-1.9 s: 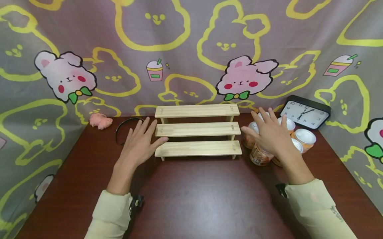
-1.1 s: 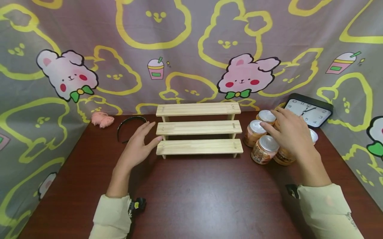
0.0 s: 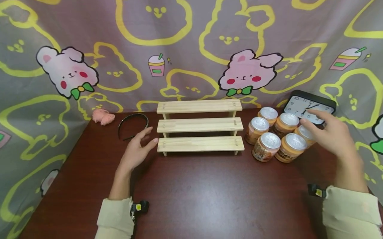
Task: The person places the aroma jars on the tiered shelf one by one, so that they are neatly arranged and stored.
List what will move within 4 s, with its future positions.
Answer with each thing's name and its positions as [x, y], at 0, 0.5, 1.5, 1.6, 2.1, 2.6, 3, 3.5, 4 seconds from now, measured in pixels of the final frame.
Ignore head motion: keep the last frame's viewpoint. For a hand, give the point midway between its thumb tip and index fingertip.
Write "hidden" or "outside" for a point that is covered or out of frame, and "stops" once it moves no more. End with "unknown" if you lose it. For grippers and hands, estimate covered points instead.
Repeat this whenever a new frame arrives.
orange aroma jar with silver lid: [305, 135] [305, 135] [304, 134] [304, 134] [306, 134] [311, 130] [315, 127] [304, 119] [283, 114]
left hand: [154, 132] [157, 135] [158, 145] stops
right hand: [305, 116] [308, 125] [307, 130] [307, 130] [308, 131] [319, 125] [328, 120] [321, 113] [295, 108]

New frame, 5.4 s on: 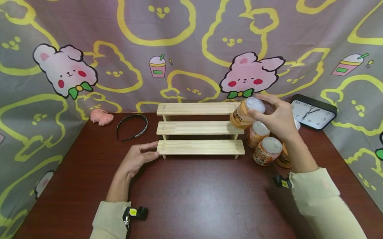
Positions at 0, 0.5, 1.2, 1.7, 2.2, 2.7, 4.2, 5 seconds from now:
orange aroma jar with silver lid: [247, 113] [239, 110] [224, 105] [212, 105] [204, 103] [195, 101] [179, 96] [180, 96]
right hand: [252, 103] [242, 100] [226, 95] [214, 94] [204, 93] [194, 91] [175, 85] [177, 85]

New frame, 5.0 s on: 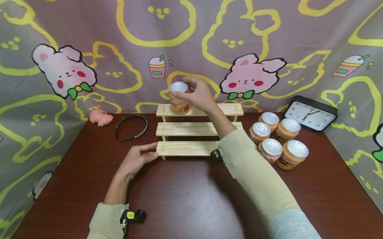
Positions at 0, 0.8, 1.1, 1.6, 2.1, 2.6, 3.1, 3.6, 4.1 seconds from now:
right hand: [177, 86] [199, 89] [209, 90] [226, 93] [238, 96] [257, 97] [269, 103] [290, 106] [294, 109]

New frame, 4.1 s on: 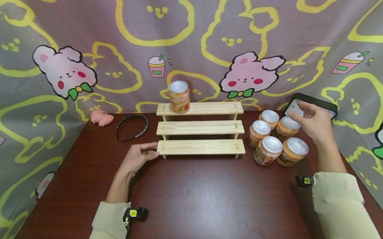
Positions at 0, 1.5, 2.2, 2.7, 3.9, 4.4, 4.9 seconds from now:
orange aroma jar with silver lid: [287, 128] [288, 128] [296, 121] [295, 114] [262, 106] [254, 105] [247, 103]
right hand: [294, 106] [287, 120] [300, 111] [300, 103] [268, 96] [260, 94] [251, 93]

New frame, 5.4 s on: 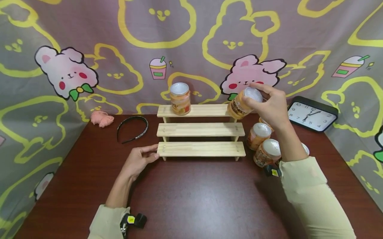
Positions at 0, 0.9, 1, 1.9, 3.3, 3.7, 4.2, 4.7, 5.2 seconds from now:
orange aroma jar with silver lid: [244, 104] [234, 100] [234, 100] [224, 99] stops
right hand: [247, 91] [235, 89] [235, 88] [221, 88] [219, 84] [228, 83] [239, 87] [249, 91] [263, 96]

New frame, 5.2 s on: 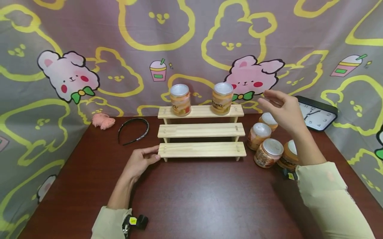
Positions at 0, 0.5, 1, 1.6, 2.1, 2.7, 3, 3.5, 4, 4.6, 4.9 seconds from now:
orange aroma jar with silver lid: [289, 156] [289, 156] [289, 156] [289, 156] [289, 156] [295, 154] [296, 148] [298, 134] [294, 125] [277, 122] [270, 120]
right hand: [262, 96] [275, 104] [289, 117] [292, 134] [289, 146] [290, 148] [293, 144] [302, 132] [301, 120] [284, 116] [276, 112]

